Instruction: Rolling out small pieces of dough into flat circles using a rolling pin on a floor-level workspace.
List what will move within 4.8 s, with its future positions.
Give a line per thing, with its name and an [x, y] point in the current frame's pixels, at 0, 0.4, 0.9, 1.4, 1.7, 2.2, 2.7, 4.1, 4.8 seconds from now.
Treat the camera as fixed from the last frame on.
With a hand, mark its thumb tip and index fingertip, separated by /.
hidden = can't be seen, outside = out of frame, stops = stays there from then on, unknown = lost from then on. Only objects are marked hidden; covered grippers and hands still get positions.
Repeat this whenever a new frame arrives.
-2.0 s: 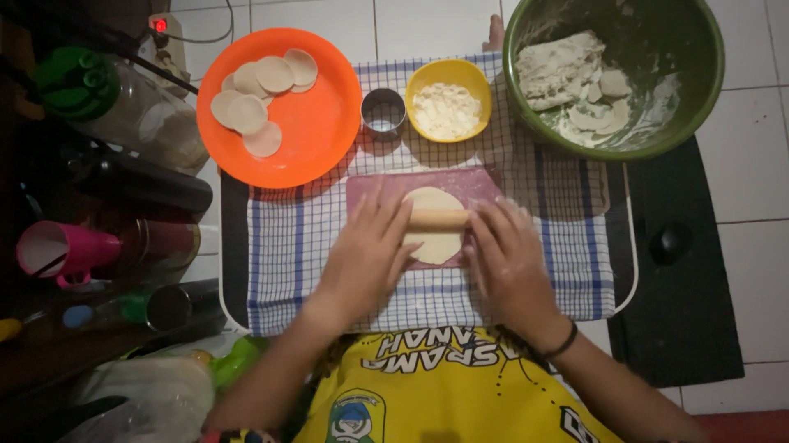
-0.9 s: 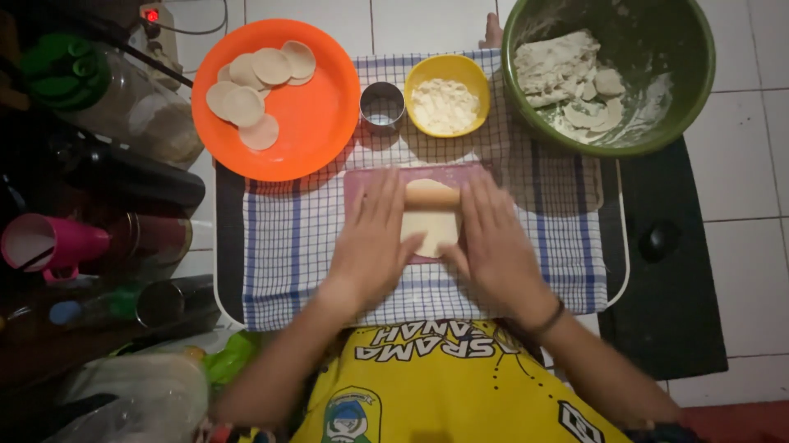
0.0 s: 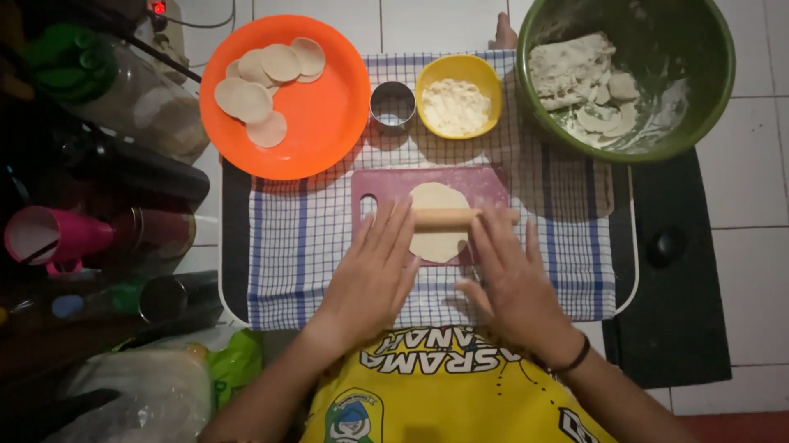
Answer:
wooden rolling pin: [451, 218] [447, 219] [444, 202] [446, 197] [444, 222] [440, 201] [439, 205] [438, 221] [471, 181]
left hand: [417, 259]/[415, 211] [434, 255]/[435, 206] [445, 227]/[426, 171] [450, 216]/[429, 162] [468, 289]/[434, 214] [445, 221]/[422, 167] [446, 235]/[425, 175] [442, 269]/[430, 263] [447, 247]/[437, 236]
right hand: [455, 280]/[474, 219] [437, 274]/[462, 205] [436, 234]/[463, 168] [432, 232]/[460, 162] [428, 289]/[461, 211] [423, 241]/[457, 166] [432, 240]/[455, 169] [472, 234]/[455, 206] [495, 213]/[492, 186]

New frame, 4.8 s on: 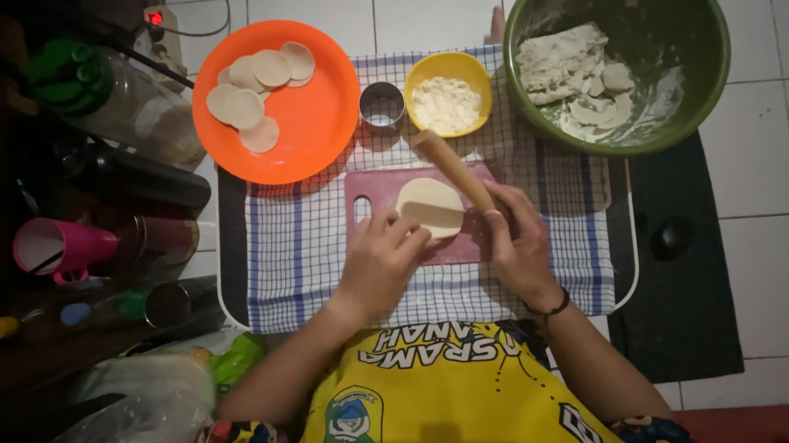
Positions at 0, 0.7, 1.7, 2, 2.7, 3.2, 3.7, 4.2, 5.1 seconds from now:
wooden rolling pin: [462, 178] [466, 174] [465, 177] [463, 177] [454, 184] [433, 219] [433, 191] [434, 213] [430, 191]
flattened piece of dough: [430, 209] [407, 226] [411, 227] [419, 236] [426, 215] stops
left hand: [441, 245]/[430, 234] [390, 243]/[383, 229] [391, 232]/[372, 194] [400, 227]/[389, 218] [403, 199]/[394, 196] [401, 242]/[402, 208] [422, 206]/[404, 162] [425, 251]/[405, 198] [421, 207]/[398, 158]
right hand: [487, 210]/[483, 182] [491, 206]/[490, 179] [493, 208]/[488, 179] [492, 206]/[487, 180] [483, 209]/[478, 184] [452, 234]/[446, 211] [434, 209]/[466, 152] [435, 255]/[464, 187] [435, 214]/[467, 148]

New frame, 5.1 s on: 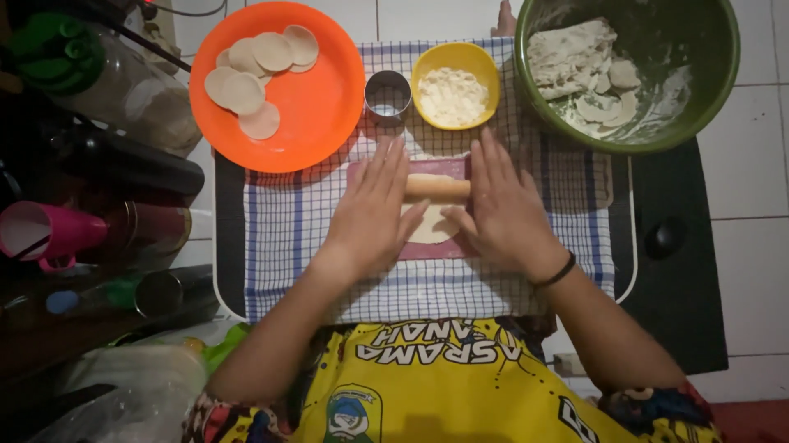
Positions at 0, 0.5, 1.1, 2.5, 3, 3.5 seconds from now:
wooden rolling pin: [436, 187] [440, 200] [440, 216] [432, 234] [437, 189] [490, 184]
left hand: [428, 203]/[405, 153] [431, 230]/[410, 180] [433, 267]/[411, 212] [417, 299]/[409, 246] [427, 206]/[414, 158] [398, 138]/[382, 103]
right hand: [440, 211]/[474, 144] [444, 235]/[477, 166] [443, 268]/[479, 196] [450, 311]/[474, 235] [455, 207]/[475, 144] [525, 203]/[531, 179]

